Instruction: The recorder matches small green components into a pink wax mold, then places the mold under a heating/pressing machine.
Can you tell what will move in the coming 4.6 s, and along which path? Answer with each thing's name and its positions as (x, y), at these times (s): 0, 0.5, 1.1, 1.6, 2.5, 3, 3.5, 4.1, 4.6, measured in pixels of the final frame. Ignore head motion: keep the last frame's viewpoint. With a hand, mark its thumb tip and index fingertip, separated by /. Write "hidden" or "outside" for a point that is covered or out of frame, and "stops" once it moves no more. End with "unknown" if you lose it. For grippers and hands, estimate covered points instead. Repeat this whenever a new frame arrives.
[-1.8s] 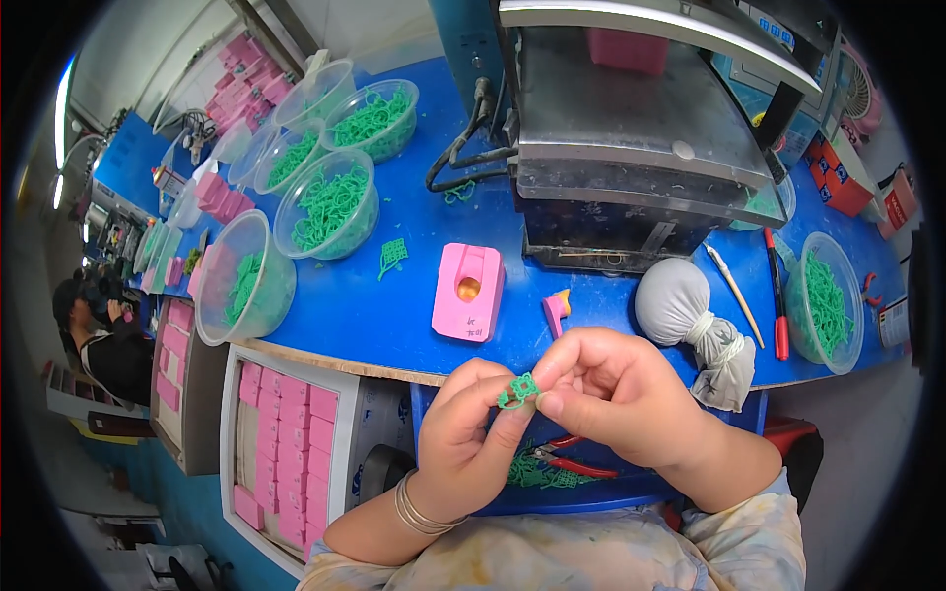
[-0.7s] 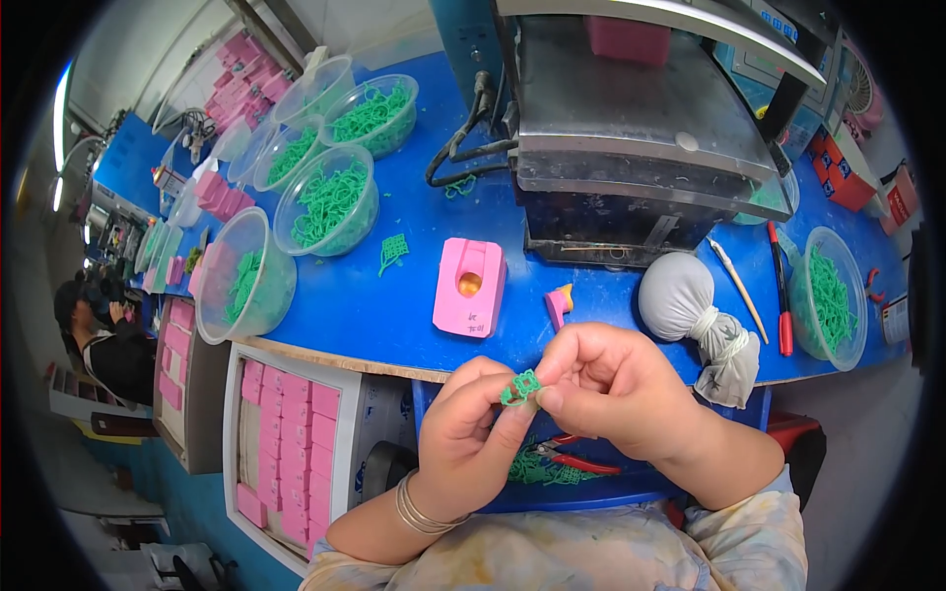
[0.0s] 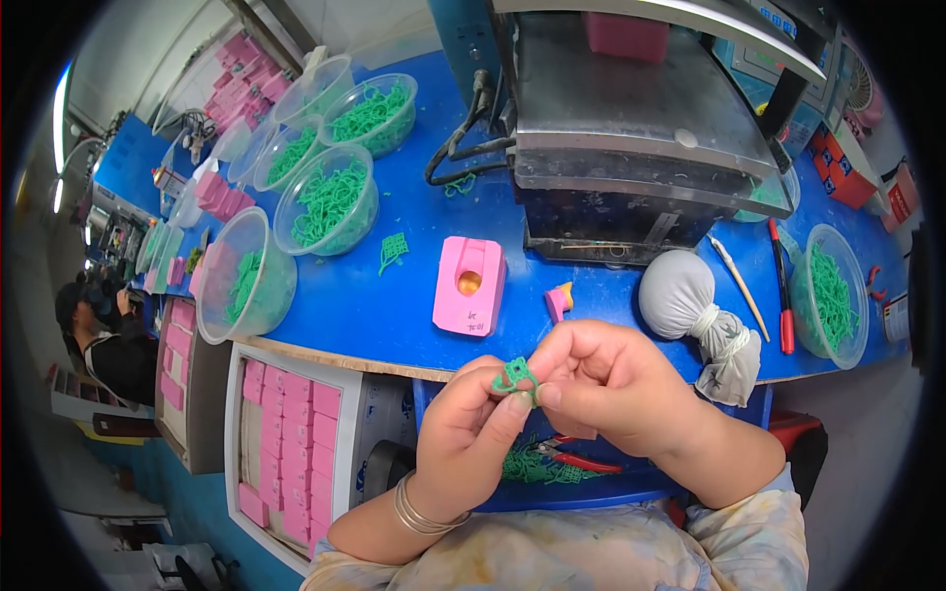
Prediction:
pink rubber mold with a core slot: (470, 285) (470, 285) (470, 285) (470, 285) (470, 285) (470, 285) (439, 367) (469, 410) (500, 418)
pink and yellow mold core insert: (559, 301) (559, 301) (559, 301) (559, 301) (541, 307) (530, 341) (527, 441) (542, 458) (564, 421)
left hand: (522, 403)/(533, 380) (519, 401)/(531, 380) (536, 414)/(535, 391) (533, 406)/(532, 397) (253, 176)/(260, 193) (449, 280)/(402, 243) (438, 376)/(447, 304) (415, 390)/(492, 344) (512, 413)/(515, 336)
right hand: (548, 391)/(528, 378) (543, 386)/(522, 382) (543, 355)/(531, 371) (551, 352)/(533, 368) (558, 346)/(536, 316) (543, 352)/(548, 332) (525, 432)/(536, 411) (550, 433)/(540, 424) (580, 384)/(560, 392)

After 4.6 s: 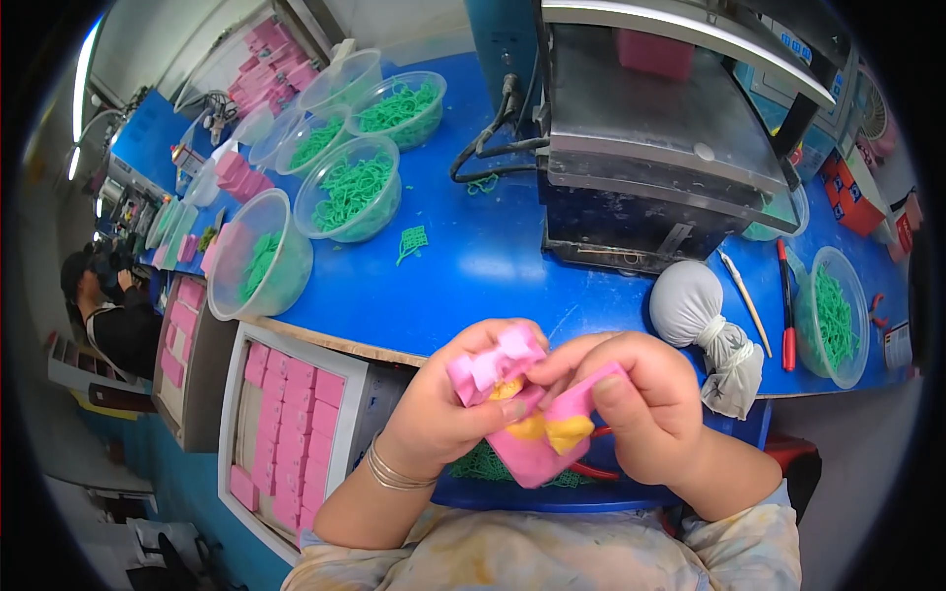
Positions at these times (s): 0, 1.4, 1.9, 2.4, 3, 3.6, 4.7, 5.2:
pink rubber mold with a core slot: (514, 406) (524, 389) (547, 437) (561, 480) (537, 420) (517, 429) (544, 405) (520, 366)
pink and yellow mold core insert: (576, 412) (540, 365) (552, 406) (601, 407) (542, 402) (511, 408) (540, 398) (514, 373)
left hand: (523, 406)/(530, 331) (490, 383)/(512, 332) (520, 432)/(547, 389) (560, 473)/(561, 433) (534, 410)/(517, 378) (509, 366)/(505, 359) (526, 413)/(515, 356) (485, 362)/(500, 293)
right hand: (593, 378)/(573, 386) (574, 396)/(567, 358) (536, 448)/(569, 394) (551, 423)/(580, 413) (533, 414)/(531, 376) (511, 447)/(520, 423) (549, 393)/(549, 356) (547, 406)/(546, 351)

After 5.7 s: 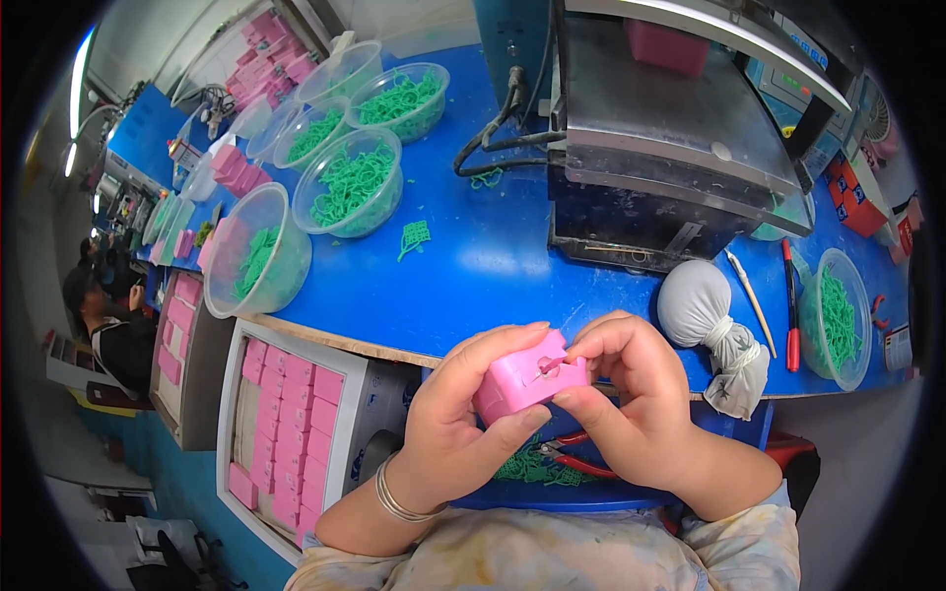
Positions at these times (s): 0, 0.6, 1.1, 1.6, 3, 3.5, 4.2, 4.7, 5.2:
pink rubber mold with a core slot: (531, 377) (550, 391) (559, 371) (593, 395) (523, 318) (557, 475) (573, 421) (756, 180) (683, 51)
pink rubber mold block: (667, 49) (667, 49) (667, 49) (667, 49) (667, 49) (667, 49) (667, 49) (519, 294) (515, 295)
clear plastic plate: (676, 124) (676, 124) (676, 124) (676, 124) (532, 451) (551, 459) (550, 464) (694, 314) (666, 114)
left hand: (544, 414)/(525, 329) (556, 484)/(543, 338) (570, 431)/(541, 322) (574, 441)/(548, 394) (540, 382)/(521, 263) (547, 521)/(558, 509) (551, 521)/(543, 441) (543, 323)/(505, 243) (541, 316)/(499, 245)
right hand: (546, 401)/(572, 361) (561, 405)/(564, 335) (558, 367)/(528, 327) (549, 436)/(531, 360) (583, 515)/(553, 445) (569, 530)/(545, 481) (586, 541)/(565, 488) (781, 445)/(710, 318) (754, 169)/(706, 152)

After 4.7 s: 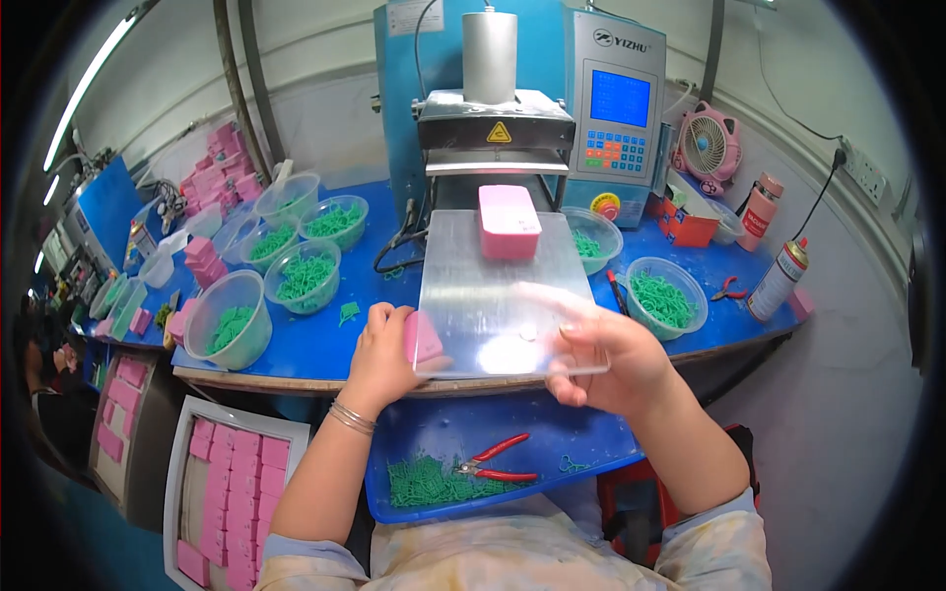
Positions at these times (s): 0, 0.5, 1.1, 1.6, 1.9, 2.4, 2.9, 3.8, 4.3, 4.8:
pink rubber mold with a core slot: (507, 220) (493, 174) hidden hidden hidden hidden hidden hidden hidden hidden
pink rubber mold block: (421, 340) (419, 340) (419, 337) (424, 335) (405, 343) (195, 451) (195, 465) stops
clear plastic plate: (506, 293) (495, 212) (495, 208) (491, 218) stops
wide pink rubber mold with yellow cavity: (192, 563) (192, 563) (192, 563) (192, 563) (192, 563) (192, 563) (192, 563) (184, 549) (158, 526) (420, 458)
left hand: (441, 361)/(409, 310) (439, 357)/(405, 311) (442, 353)/(405, 308) (445, 352)/(410, 304) (433, 366)/(386, 311) (220, 448)/(182, 438) (211, 472)/(206, 465) (202, 552)/(185, 555) (160, 530)/(157, 539) (416, 498)/(412, 458)
right hand: (573, 325)/(518, 295) (538, 223)/(516, 225) (538, 215)/(516, 238) (529, 204)/(527, 235) (524, 199)/(542, 245) (558, 197)/(559, 232) (574, 201)/(577, 235) (584, 197)/(582, 222) (519, 284)/(489, 310) (463, 442)/(399, 431)

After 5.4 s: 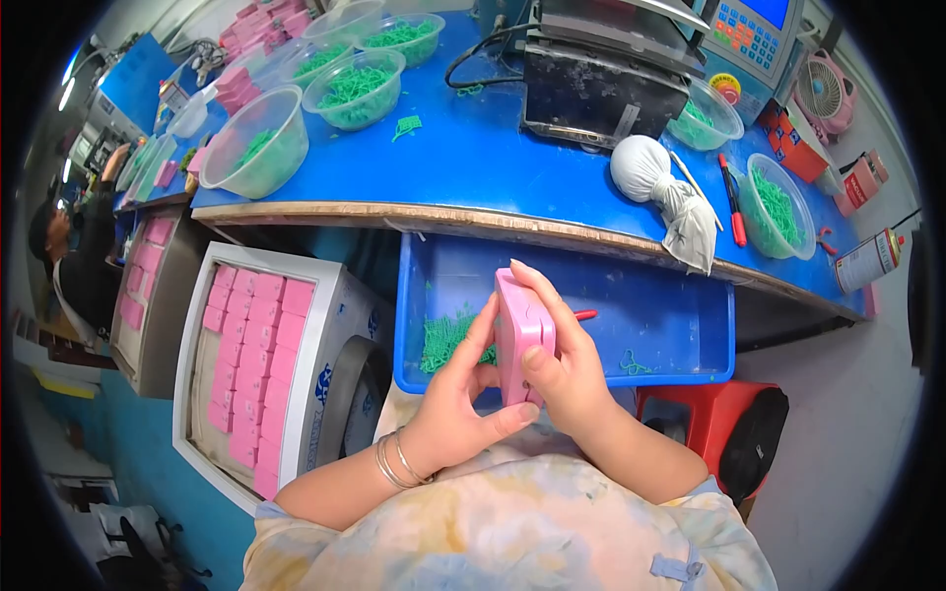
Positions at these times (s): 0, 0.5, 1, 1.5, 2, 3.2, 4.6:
wide pink rubber mold with yellow cavity: (523, 337) (504, 305) (497, 334) (526, 350) (488, 342) (485, 310) (477, 307)
large green wax casting with stem: hidden (548, 312) (523, 333) (511, 349) (498, 353) (439, 348) (436, 354)
tiny pink and yellow core pin: hidden hidden hidden hidden hidden (475, 341) (489, 378)
left hand: (537, 415)/(495, 293) (405, 302)/(411, 260) (521, 370)/(503, 303) (527, 385)/(494, 310) (528, 379)/(517, 347) (386, 303)/(411, 309) (452, 335)/(469, 337)
right hand: (516, 354)/(522, 265) (633, 277)/(545, 255) (610, 286)/(514, 286) (592, 303)/(499, 303) (570, 319)/(494, 308) (533, 351)/(547, 315) (493, 394)/(511, 401)

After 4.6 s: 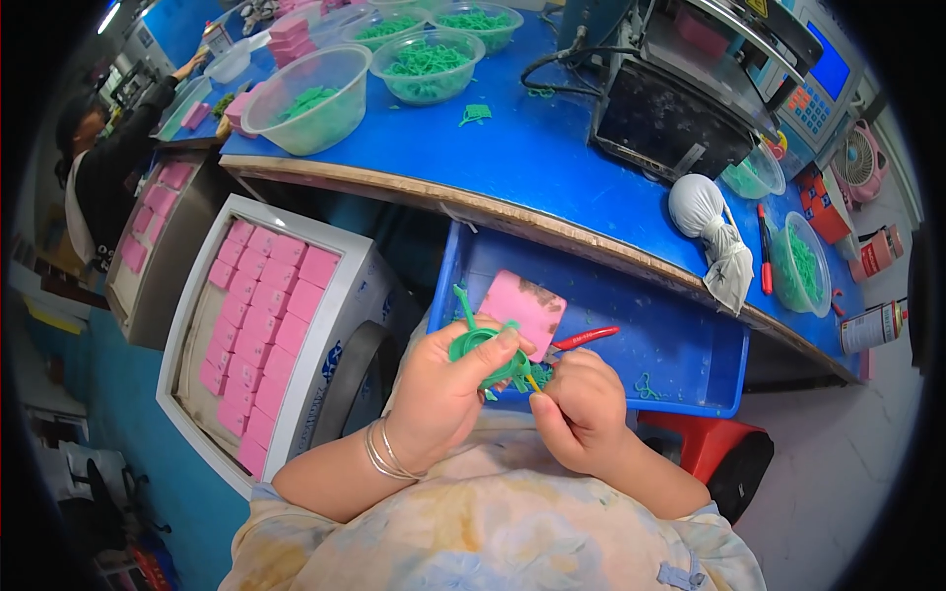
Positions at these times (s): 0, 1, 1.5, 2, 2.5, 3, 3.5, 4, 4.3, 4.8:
large green wax casting with stem: (485, 352) (494, 343) (512, 379) (523, 362) (520, 375) (511, 353) (491, 339) (515, 359) (507, 353) (521, 344)
tiny pink and yellow core pin: (532, 383) (600, 199) stops
left hand: (505, 334)/(520, 339) (513, 350)/(511, 331) (524, 386)/(513, 362) (536, 373)/(529, 359) (524, 389)/(538, 381) (514, 343)/(508, 337) (479, 310)/(484, 319) (501, 324)/(511, 338) (491, 320)/(504, 333) (508, 340)/(531, 335)
right hand: (530, 399)/(548, 408) (596, 204)/(605, 188) (534, 362)/(544, 381) (590, 331)/(591, 324) (543, 400)/(548, 357) (553, 373)/(549, 353) (580, 347)/(587, 342) (529, 391)/(542, 381) (597, 328)/(581, 356) (526, 379)/(552, 334)

